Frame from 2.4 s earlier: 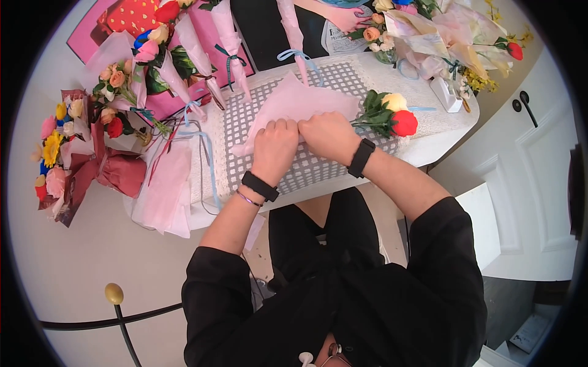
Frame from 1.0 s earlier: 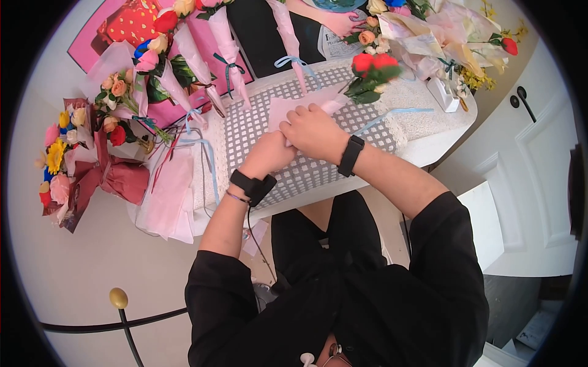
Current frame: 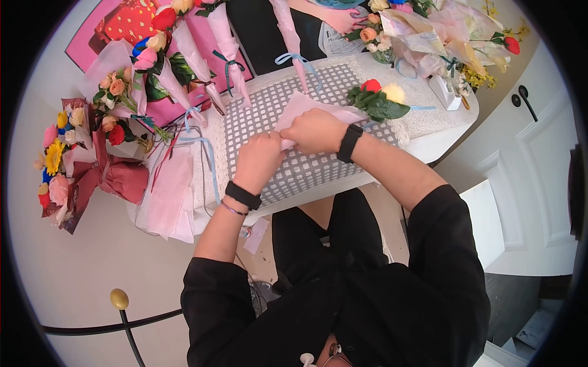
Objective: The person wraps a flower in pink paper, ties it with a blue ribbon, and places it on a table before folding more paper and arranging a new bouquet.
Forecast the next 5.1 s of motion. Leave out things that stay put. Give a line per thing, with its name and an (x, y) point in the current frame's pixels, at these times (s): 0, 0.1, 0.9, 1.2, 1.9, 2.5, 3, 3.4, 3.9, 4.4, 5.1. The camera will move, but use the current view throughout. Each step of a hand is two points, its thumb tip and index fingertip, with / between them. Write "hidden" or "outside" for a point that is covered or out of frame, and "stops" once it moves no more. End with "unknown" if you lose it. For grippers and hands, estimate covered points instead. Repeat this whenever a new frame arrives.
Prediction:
red and cream rose bouquet in pink paper: (342, 115) (343, 116) (342, 105) (350, 107) (341, 102) (341, 106) (343, 107) (345, 103) (330, 100) (297, 105) (319, 105)
left hand: (285, 151)/(273, 148) (287, 152)/(275, 147) (287, 153)/(275, 149) (280, 147)/(270, 138) (294, 152)/(283, 146) (297, 155)/(288, 150) (299, 153)/(291, 149) (302, 156)/(291, 157) (304, 161)/(300, 166) (299, 152)/(300, 151) (324, 159)/(311, 140)
right hand: (299, 142)/(294, 136) (301, 146)/(295, 141) (302, 138)/(299, 135) (298, 137)/(293, 131) (301, 136)/(297, 129) (301, 142)/(294, 132) (304, 144)/(302, 139) (303, 137)/(301, 133) (297, 138)/(296, 132) (306, 173)/(302, 163) (312, 129)/(300, 121)

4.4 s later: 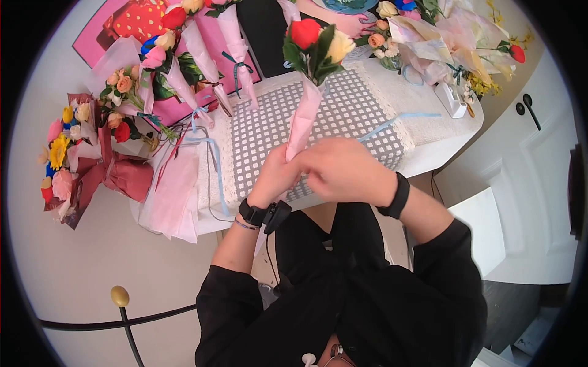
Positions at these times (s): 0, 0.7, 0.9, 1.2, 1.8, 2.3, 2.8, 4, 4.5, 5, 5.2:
red and cream rose bouquet in pink paper: (306, 110) (327, 110) (322, 110) (292, 120) (279, 116) (290, 110) (329, 127) (352, 115) (337, 123) (310, 115) (320, 122)
light blue ribbon: (395, 119) (395, 119) (395, 119) (398, 115) (368, 129) (328, 137) (298, 152) (332, 144) (322, 158) (308, 143) (314, 152)
left hand: (306, 156)/(307, 156) (331, 165)/(319, 145) (330, 162)/(329, 161) (311, 166)/(309, 163) (299, 152)/(311, 143) (314, 148)/(314, 141) (339, 169)/(344, 174) (320, 190)/(325, 176) (285, 155)/(298, 142) (286, 142)/(289, 138) (289, 151)/(290, 148)
right hand: (313, 177)/(310, 168) (321, 134)/(309, 126) (317, 138)/(304, 133) (364, 128)/(358, 118) (366, 131)/(368, 132) (329, 125)/(325, 122) (316, 158)/(305, 152) (333, 116)/(322, 120) (321, 140)/(321, 148) (305, 135)/(313, 137) (315, 145)/(328, 145)

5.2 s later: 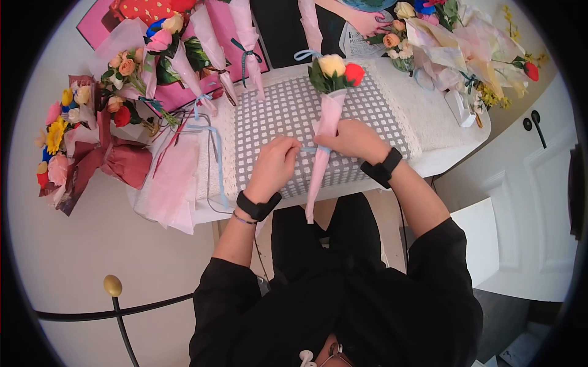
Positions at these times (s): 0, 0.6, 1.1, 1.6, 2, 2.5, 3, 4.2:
red and cream rose bouquet in pink paper: (329, 119) (288, 134) (288, 131) (291, 133) (294, 134) (296, 129) stops
light blue ribbon: (321, 150) (286, 162) (290, 163) (295, 165) (300, 161) (307, 169) (285, 154) (301, 159)
left hand: (294, 147)/(296, 143) (268, 163)/(271, 160) (287, 153)/(291, 150) (288, 152)/(292, 148) (285, 155)/(287, 147) (294, 152)/(287, 131) (297, 157)/(297, 138) (295, 152)/(293, 126)
right hand: (322, 142)/(335, 143) (287, 153)/(303, 149) (291, 154)/(297, 149) (310, 157)/(310, 155) (318, 159)/(317, 155) (307, 167)/(297, 168) (295, 153)/(291, 148) (305, 156)/(309, 152)

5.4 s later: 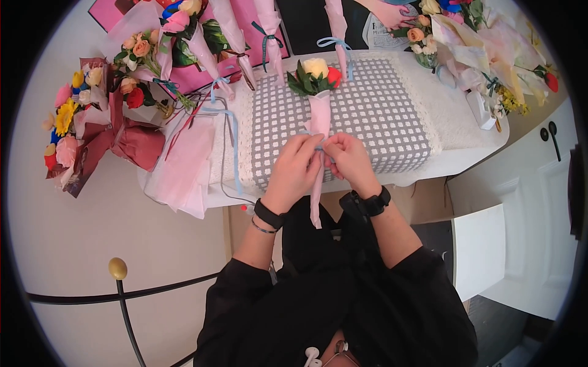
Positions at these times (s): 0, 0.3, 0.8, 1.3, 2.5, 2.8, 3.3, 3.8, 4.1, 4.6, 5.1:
red and cream rose bouquet in pink paper: (320, 119) (322, 121) (320, 123) (320, 124) (318, 130) (321, 131) stops
light blue ribbon: (319, 149) (321, 148) (319, 154) (319, 154) (316, 155) (318, 158) stops
left hand: (314, 154)/(319, 142) (320, 150)/(323, 142) (313, 146)/(313, 149) (314, 145)/(318, 153) (304, 159)/(305, 153) (302, 158)/(302, 153) (307, 164)/(306, 160) (304, 162)/(303, 158) (300, 162)/(301, 159) (307, 163)/(309, 156) (307, 165)/(309, 158)
right hand: (325, 143)/(326, 149) (326, 144)/(327, 150) (322, 145)/(325, 152) (323, 146)/(326, 151) (333, 162)/(334, 166) (344, 166)/(345, 168) (338, 168)/(338, 171) (344, 167)/(343, 168) (352, 166)/(353, 169) (328, 153)/(337, 157) (335, 151)/(340, 157)

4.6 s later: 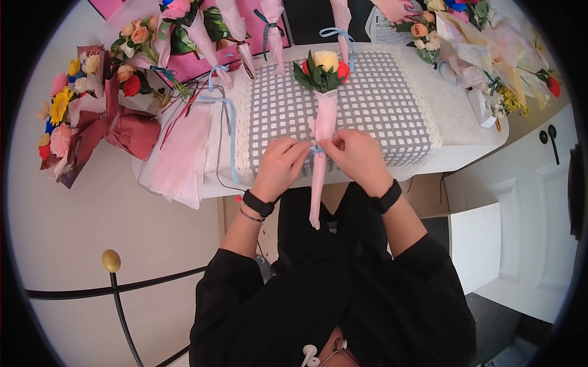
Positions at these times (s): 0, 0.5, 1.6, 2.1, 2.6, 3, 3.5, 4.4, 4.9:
red and cream rose bouquet in pink paper: (324, 121) (324, 121) (326, 118) (333, 120) (333, 120) (334, 115) (374, 105) outside (413, 1)
light blue ribbon: (318, 149) (320, 149) (325, 145) (324, 146) (326, 148) (320, 149) (348, 170) (407, 25) (409, 30)
left hand: (306, 153)/(309, 145) (306, 154)/(309, 147) (310, 156)/(314, 145) (316, 153)/(315, 157) (307, 146)/(306, 141) (313, 178)/(321, 183) (337, 193)/(335, 187) (307, 122)/(303, 110) (312, 125)/(311, 123)
right hand: (329, 143)/(337, 147) (336, 141)/(341, 147) (338, 159)/(342, 170) (339, 153)/(338, 167) (350, 160)/(356, 166) (358, 172)/(359, 175) (351, 182)/(367, 171) (399, 23)/(413, 28) (400, 27)/(408, 29)

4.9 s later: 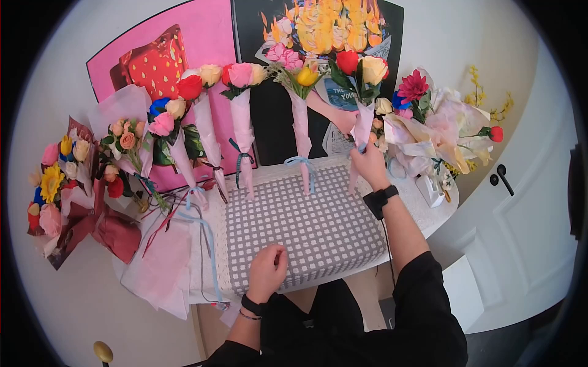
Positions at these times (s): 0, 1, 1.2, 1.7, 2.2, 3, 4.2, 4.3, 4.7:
red and cream rose bouquet in pink paper: (364, 119) (349, 113) (349, 113) (349, 113) (347, 109) (348, 112) stops
light blue ribbon: (360, 149) (348, 144) stops
pink rose bouquet with dark green ribbon: (241, 117) (241, 117) (241, 117) (241, 117) (241, 117) (241, 117) (222, 120) (227, 120) (227, 120)
left hand: (284, 253)/(282, 251) (286, 253)/(285, 251) (286, 254)/(284, 253) (284, 254)/(283, 252) (277, 250)/(274, 245) (219, 149)/(203, 151) (241, 145)/(219, 149) (244, 144)/(218, 145) (306, 156)/(282, 148)
right hand: (352, 149)/(359, 147) (315, 146)/(321, 134) (296, 144)/(303, 135) (294, 140)/(296, 134) (325, 138)/(331, 123) (346, 152)/(354, 141) (342, 161)/(347, 150) stops

